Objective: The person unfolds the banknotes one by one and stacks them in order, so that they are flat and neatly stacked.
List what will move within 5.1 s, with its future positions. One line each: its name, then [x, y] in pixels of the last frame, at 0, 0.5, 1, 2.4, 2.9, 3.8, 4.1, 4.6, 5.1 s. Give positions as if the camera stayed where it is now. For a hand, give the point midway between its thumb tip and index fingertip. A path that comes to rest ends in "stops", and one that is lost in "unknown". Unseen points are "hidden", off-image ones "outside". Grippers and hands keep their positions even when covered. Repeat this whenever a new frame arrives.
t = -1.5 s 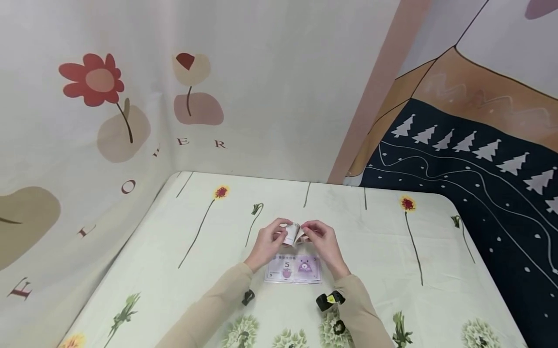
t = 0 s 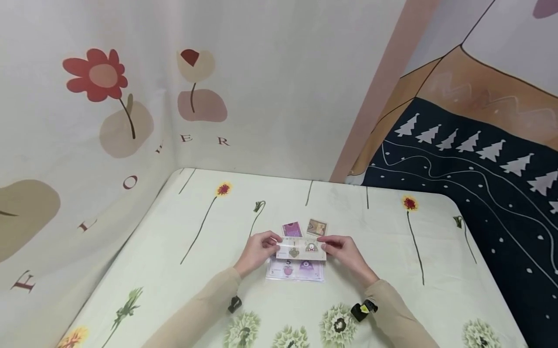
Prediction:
white and olive banknote: [301, 248] [296, 261] [295, 264] stops
left hand: [272, 246] [268, 257] [267, 261] [267, 260] [267, 260] [267, 257] [266, 250] [266, 240] [268, 236]
right hand: [313, 244] [308, 257] [306, 260] [303, 260] [303, 260] [305, 260] [302, 251] [295, 237] [290, 232]

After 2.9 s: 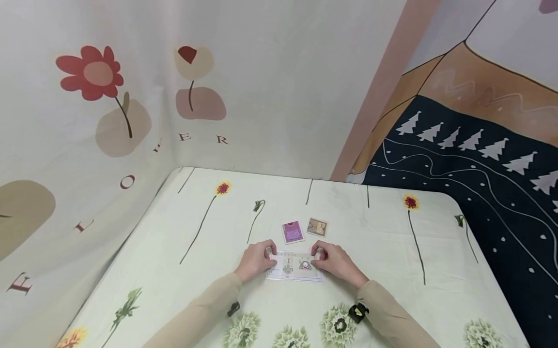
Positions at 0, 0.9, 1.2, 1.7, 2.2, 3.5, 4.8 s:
left hand: [267, 260] [267, 258] [266, 250] [266, 240] [268, 236] [281, 228] [285, 227]
right hand: [304, 260] [305, 260] [302, 251] [295, 237] [290, 232] [290, 232] [289, 237]

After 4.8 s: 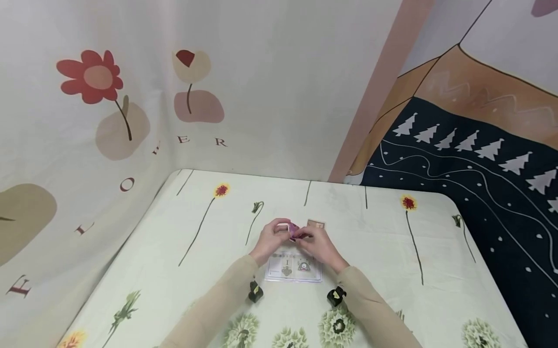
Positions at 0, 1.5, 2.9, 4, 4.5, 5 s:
dark purple banknote: [294, 232] [300, 234] [299, 244] [293, 263] stops
left hand: [283, 229] [279, 225] [275, 240] [269, 259] stops
right hand: [287, 239] [309, 231] [310, 242] [303, 261] stops

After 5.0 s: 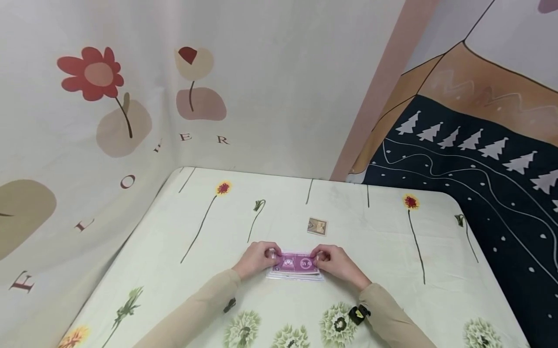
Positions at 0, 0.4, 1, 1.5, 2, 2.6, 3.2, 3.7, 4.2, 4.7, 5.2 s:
left hand: [274, 260] [273, 260] [273, 261] [274, 250] [280, 244] [287, 238] [296, 231] [302, 225] [305, 227] stops
right hand: [304, 261] [304, 262] [304, 263] [311, 253] [316, 239] [315, 230] [313, 231] [313, 231] [314, 231] [315, 232] [319, 233]

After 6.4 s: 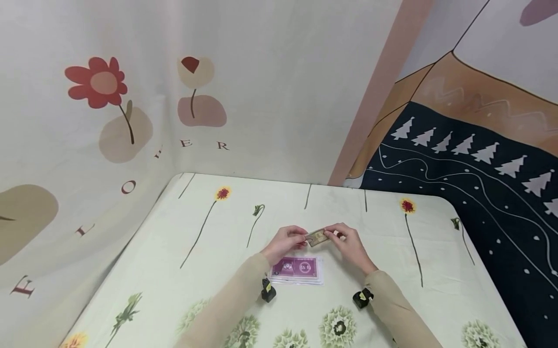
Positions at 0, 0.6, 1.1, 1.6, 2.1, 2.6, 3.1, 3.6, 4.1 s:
brown banknote: [317, 237] [315, 234] [314, 236] [313, 239] [310, 238] [309, 241] [306, 243] [300, 247] [296, 259]
left hand: [299, 237] [303, 238] [308, 238] [302, 235] [292, 236] [286, 242] [282, 241] [275, 247] [272, 259]
right hand: [317, 233] [312, 233] [308, 237] [308, 235] [316, 234] [317, 237] [314, 240] [309, 245] [305, 256]

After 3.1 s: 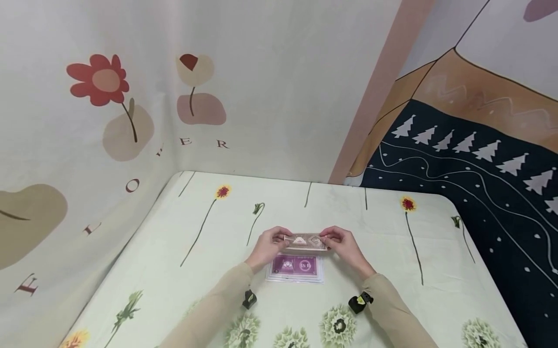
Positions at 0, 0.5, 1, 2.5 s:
brown banknote: [306, 242] [300, 246] [296, 258] [295, 264]
left hand: [283, 240] [275, 245] [272, 257] [269, 264]
right hand: [314, 239] [309, 243] [306, 255] [302, 262]

